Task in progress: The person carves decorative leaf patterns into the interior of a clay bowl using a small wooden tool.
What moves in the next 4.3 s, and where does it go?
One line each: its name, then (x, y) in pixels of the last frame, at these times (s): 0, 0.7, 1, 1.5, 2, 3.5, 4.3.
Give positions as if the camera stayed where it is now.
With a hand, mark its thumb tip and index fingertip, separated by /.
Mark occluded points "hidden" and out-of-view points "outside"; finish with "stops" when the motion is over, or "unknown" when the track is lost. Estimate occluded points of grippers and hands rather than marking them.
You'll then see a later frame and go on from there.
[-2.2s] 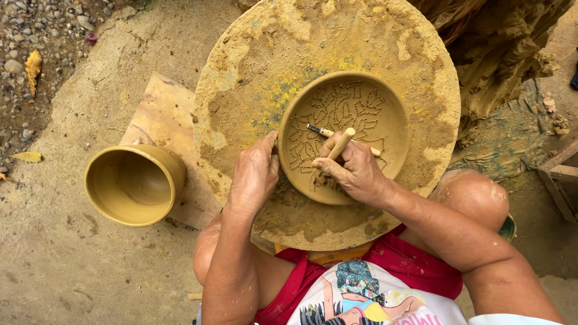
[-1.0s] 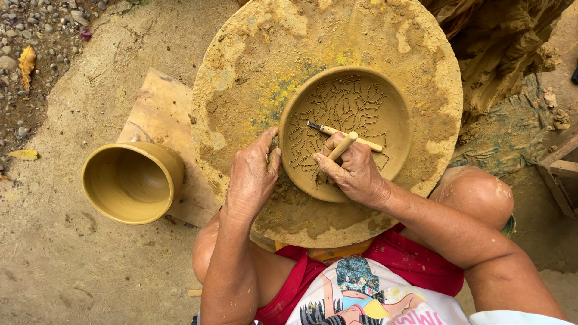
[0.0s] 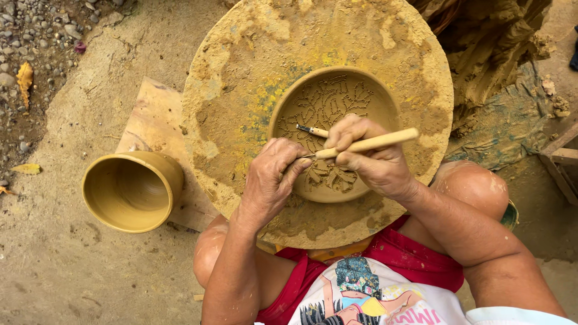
wooden-handled carving tool: (361, 145) (341, 147) (333, 166) (320, 177) (315, 184) (314, 180) (377, 150)
left hand: (310, 164)/(305, 156) (272, 148)/(261, 122) (271, 148)/(260, 122) (273, 151)/(260, 121) (273, 148)/(262, 118) (271, 147)/(261, 117) (281, 147)/(279, 132)
right hand: (340, 159)/(342, 149) (332, 163)/(329, 147) (314, 178)/(319, 172) (315, 186)/(314, 179) (313, 193)/(305, 180) (307, 187)/(304, 176) (342, 160)/(355, 145)

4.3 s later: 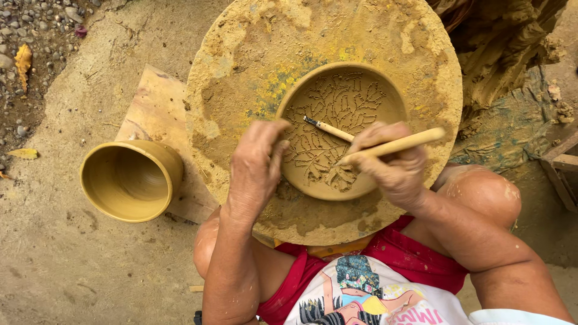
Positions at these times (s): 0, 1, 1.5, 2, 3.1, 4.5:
wooden-handled carving tool: (390, 147) (351, 182) (348, 182) (346, 183) (367, 172) (339, 149)
left hand: (289, 140)/(289, 124) (277, 142)/(268, 115) (277, 142)/(267, 115) (277, 142)/(267, 114) (284, 140)/(275, 119) (283, 142)/(271, 112)
right hand: (353, 156)/(368, 141) (330, 174)/(339, 175) (327, 176)/(337, 174) (324, 177)/(334, 175) (346, 168)/(353, 170) (331, 153)/(335, 144)

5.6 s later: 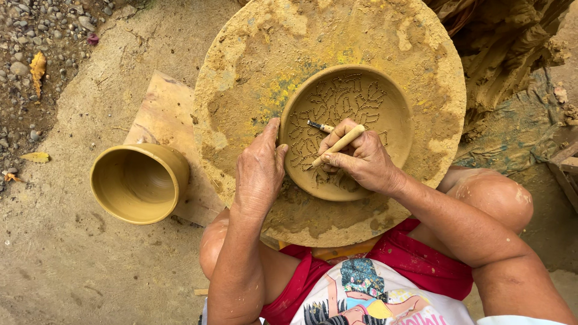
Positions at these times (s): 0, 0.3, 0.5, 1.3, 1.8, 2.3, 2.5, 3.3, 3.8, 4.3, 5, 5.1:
wooden-handled carving tool: (336, 147) (340, 147) (343, 146) (369, 157) (339, 208) (335, 208) (334, 208) (342, 201) (372, 173) (384, 160) (357, 156) (350, 148)
left hand: (286, 147)/(275, 117) (286, 147)/(275, 117) (286, 148)/(275, 118) (286, 149)/(272, 119) (286, 150)/(274, 120) (285, 151)/(272, 121) (286, 150)/(272, 120) (285, 150)/(273, 120) (302, 149)/(292, 140) (308, 167)/(310, 162) (296, 157)/(287, 150) (271, 143)/(262, 135)
right hand: (328, 155)/(333, 147) (330, 155)/(335, 148) (332, 153)/(337, 146) (357, 159)/(362, 158) (333, 213)/(333, 205) (325, 210)/(329, 204) (324, 209)/(328, 204) (336, 206)/(336, 203) (357, 168)/(364, 170) (370, 153)/(376, 151) (349, 165)/(354, 161) (347, 155)/(355, 136)

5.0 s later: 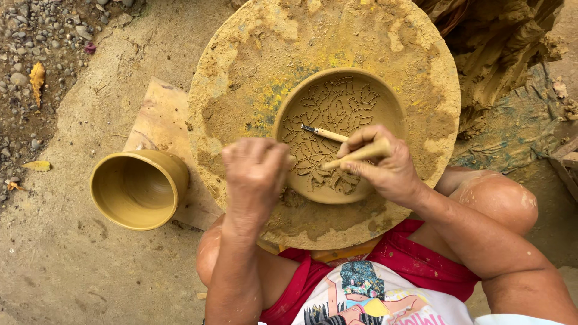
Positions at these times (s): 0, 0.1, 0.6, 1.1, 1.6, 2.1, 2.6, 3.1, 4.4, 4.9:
wooden-handled carving tool: (352, 157) (346, 149) (333, 151) (336, 146) (350, 151) (352, 173) (351, 190) (345, 194) (341, 199) (342, 202)
left hand: (292, 159)/(282, 153) (267, 146)/(257, 138) (273, 154)/(263, 137) (275, 155)/(264, 138) (298, 166)/(301, 152) (271, 157)/(254, 127) (275, 160)/(266, 130) stops
right hand: (344, 166)/(349, 162) (343, 156)/(350, 137) (329, 155)/(333, 136) (330, 151)/(335, 132) (349, 155)/(360, 139) (342, 176)/(347, 176) (341, 190)/(350, 185) (330, 192)/(342, 186) (328, 201)/(338, 197) (332, 204)/(341, 199)

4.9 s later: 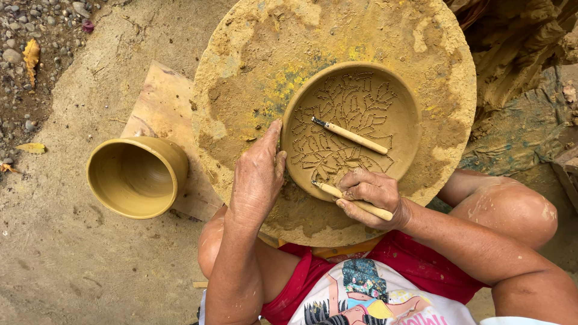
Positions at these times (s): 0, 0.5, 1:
wooden-handled carving tool: (351, 199) (354, 202) (365, 201)

